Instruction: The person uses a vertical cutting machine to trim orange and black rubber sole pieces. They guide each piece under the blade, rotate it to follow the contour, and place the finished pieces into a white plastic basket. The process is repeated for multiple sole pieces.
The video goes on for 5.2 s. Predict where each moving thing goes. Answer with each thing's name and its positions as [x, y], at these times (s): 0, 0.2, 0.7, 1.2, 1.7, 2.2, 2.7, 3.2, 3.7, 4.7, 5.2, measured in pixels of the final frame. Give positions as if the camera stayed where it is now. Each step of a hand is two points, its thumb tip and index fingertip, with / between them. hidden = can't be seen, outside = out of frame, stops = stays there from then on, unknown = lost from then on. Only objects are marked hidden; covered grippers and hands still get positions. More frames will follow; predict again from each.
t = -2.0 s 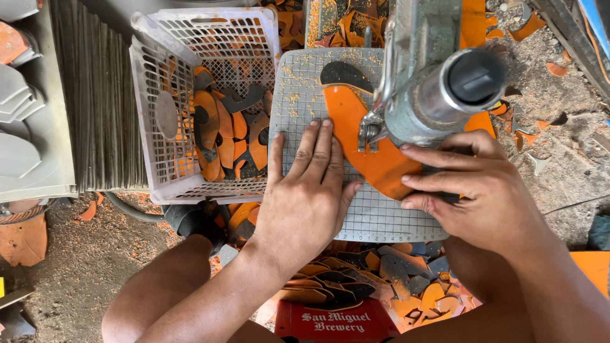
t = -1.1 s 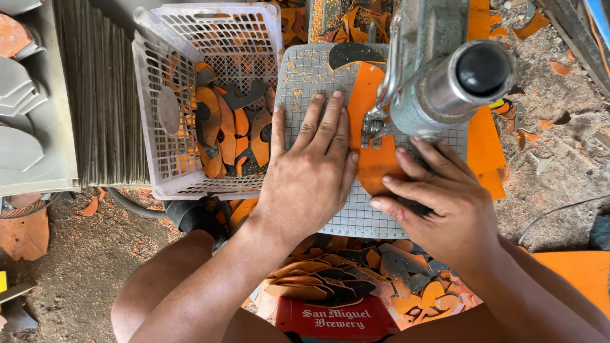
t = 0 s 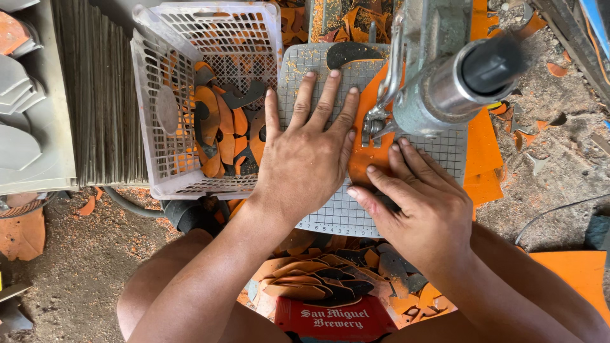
orange rubber sole piece: [374, 133] [373, 131] [371, 130] [371, 123] [372, 119] [374, 113] [376, 108] [377, 101] [377, 97] [343, 69] [213, 68]
left hand: [350, 134]/[351, 92] [348, 132]/[352, 90] [385, 202]/[340, 152] [373, 183]/[342, 138] [366, 178]/[342, 130] [361, 172]/[345, 118] [359, 163]/[347, 106] [356, 153]/[350, 99] [354, 145]/[349, 93] [317, 122]/[302, 79] [216, 117]/[175, 98]
right hand: [355, 191]/[375, 167] [351, 190]/[372, 164] [402, 175]/[403, 130] [389, 176]/[393, 137] [383, 170]/[394, 134] [384, 160]/[396, 133] [386, 155]/[394, 134] [385, 151]/[395, 135] [386, 149]/[393, 132] [399, 138]/[400, 115] [390, 154]/[391, 118]

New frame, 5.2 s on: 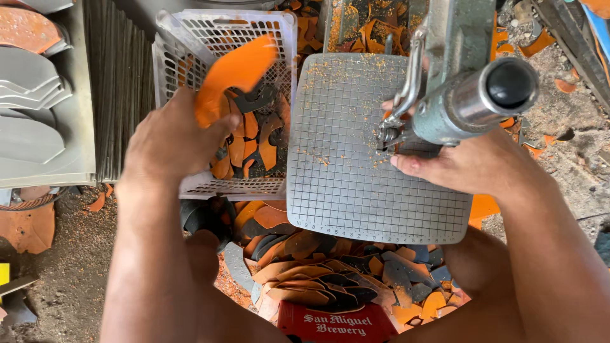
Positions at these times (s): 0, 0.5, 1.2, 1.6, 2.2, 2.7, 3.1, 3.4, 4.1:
orange rubber sole piece: [232, 73] [263, 142] stops
black rubber sole piece: hidden hidden hidden [358, 291] [364, 181] [369, 164] [369, 161] [368, 161] [375, 162]
left hand: [235, 121]/[196, 101] [229, 156]/[194, 136] [228, 183]/[195, 166] [323, 292]/[347, 230] [330, 202]/[327, 153] [340, 183]/[339, 137] [341, 179]/[339, 134] [341, 181]/[340, 135] [357, 191]/[343, 150]
right hand: [402, 163]/[404, 129] [497, 100]/[512, 74] [334, 254]/[315, 246] [343, 275]/[339, 239] [402, 222]/[406, 199] [404, 210]/[402, 187] [401, 208]/[402, 185] [404, 205]/[402, 184] [433, 173]/[430, 157]

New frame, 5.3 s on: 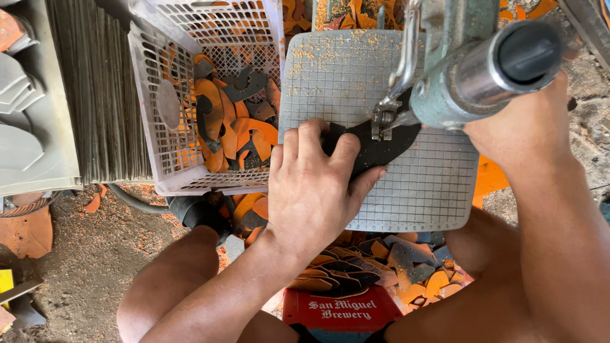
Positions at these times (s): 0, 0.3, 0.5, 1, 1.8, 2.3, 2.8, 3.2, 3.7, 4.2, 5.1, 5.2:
black rubber sole piece: [376, 143] [379, 143] [373, 150] [371, 145] [377, 124] [376, 118] [373, 118] [371, 113] [364, 109] [357, 101] [351, 92] [350, 91]
left hand: [379, 174]/[351, 147] [385, 174]/[348, 138] [355, 204]/[344, 126] [352, 205]/[341, 151] [388, 197]/[354, 153] [398, 190]/[360, 154] [344, 187]/[357, 158] [345, 168]/[352, 153] [347, 167]/[355, 156] [359, 160]/[357, 144] [361, 148]/[356, 142] [360, 147]/[356, 141]
right hand: [458, 83]/[469, 77] [462, 91]/[471, 86] [438, 122]/[440, 116] [391, 165]/[410, 135] [403, 147]/[406, 123] [405, 138]/[400, 104] [376, 199]/[397, 173] [385, 182]/[401, 161] [397, 174]/[405, 149] [401, 163]/[407, 138] [401, 146]/[413, 129] [400, 143]/[413, 128]

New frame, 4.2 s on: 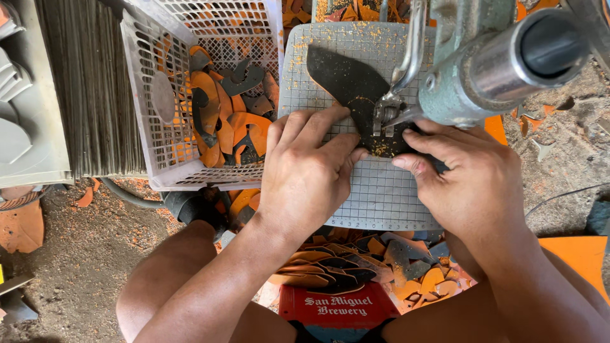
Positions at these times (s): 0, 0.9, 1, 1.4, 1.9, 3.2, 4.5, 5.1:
black rubber sole piece: [358, 95] [352, 85] [351, 84] [346, 79] [344, 77] [199, 93] stops
black rubber sole piece: hidden hidden hidden hidden hidden hidden [377, 181] [364, 150]
left hand: [359, 156]/[357, 140] [361, 144]/[356, 137] [360, 143]/[356, 136] [362, 137]/[356, 131] [362, 132]/[355, 126] [158, 125]/[147, 120] [335, 215]/[370, 146] [332, 169]/[335, 135]
right hand: [402, 159]/[407, 133] [402, 142]/[415, 125] [401, 139]/[414, 123] [398, 131]/[420, 102] [415, 120]/[416, 98] [307, 219]/[284, 194] [425, 218]/[425, 177] [413, 186]/[405, 166]

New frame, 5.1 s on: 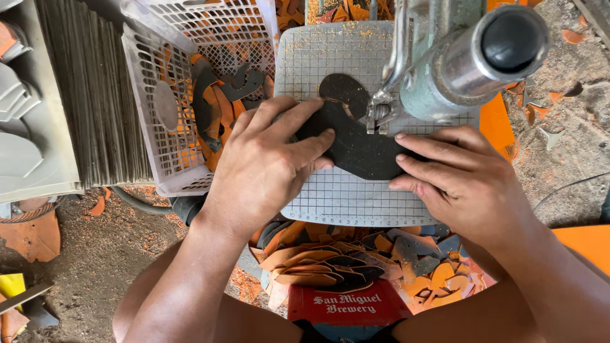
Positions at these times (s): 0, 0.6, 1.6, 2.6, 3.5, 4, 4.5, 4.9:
black rubber sole piece: [360, 148] [362, 143] [370, 141] [368, 143] [375, 127] [370, 117] [369, 111] [369, 111]
left hand: [329, 168]/[331, 134] [328, 160]/[332, 126] [358, 175]/[342, 142] [339, 195]/[341, 151] [366, 202]/[348, 175] [386, 194]/[366, 170] [385, 202]/[354, 153] [321, 152]/[339, 122]
right hand: [412, 182]/[403, 162] [397, 183]/[402, 160] [426, 130]/[432, 113] [408, 150]/[416, 130] [396, 146]/[406, 118] [399, 131]/[399, 100] [396, 158]/[408, 133] [369, 185]/[400, 161]

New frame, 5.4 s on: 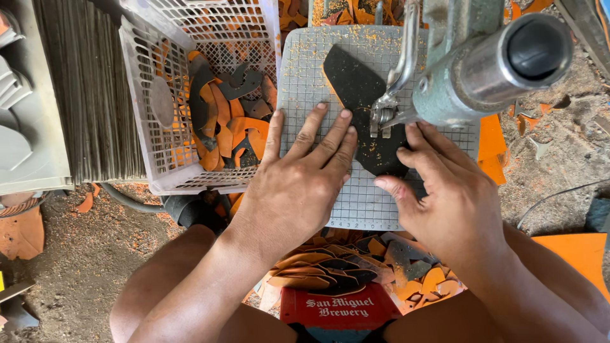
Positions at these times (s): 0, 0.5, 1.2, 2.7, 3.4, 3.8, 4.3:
black rubber sole piece: [368, 112] [363, 106] [355, 97] [335, 88] [282, 51] [168, 95] [168, 95]
left hand: [344, 173]/[349, 135] [345, 174]/[350, 130] [344, 169]/[349, 127] [335, 163]/[349, 121] [273, 95]/[237, 48] [174, 132]/[135, 107] [176, 146]/[146, 126]
right hand: [379, 182]/[405, 156] [388, 173]/[407, 143] [393, 160]/[409, 130] [398, 129]/[414, 92] [485, 58]/[493, 42] [360, 175]/[365, 168] [309, 182]/[317, 174]

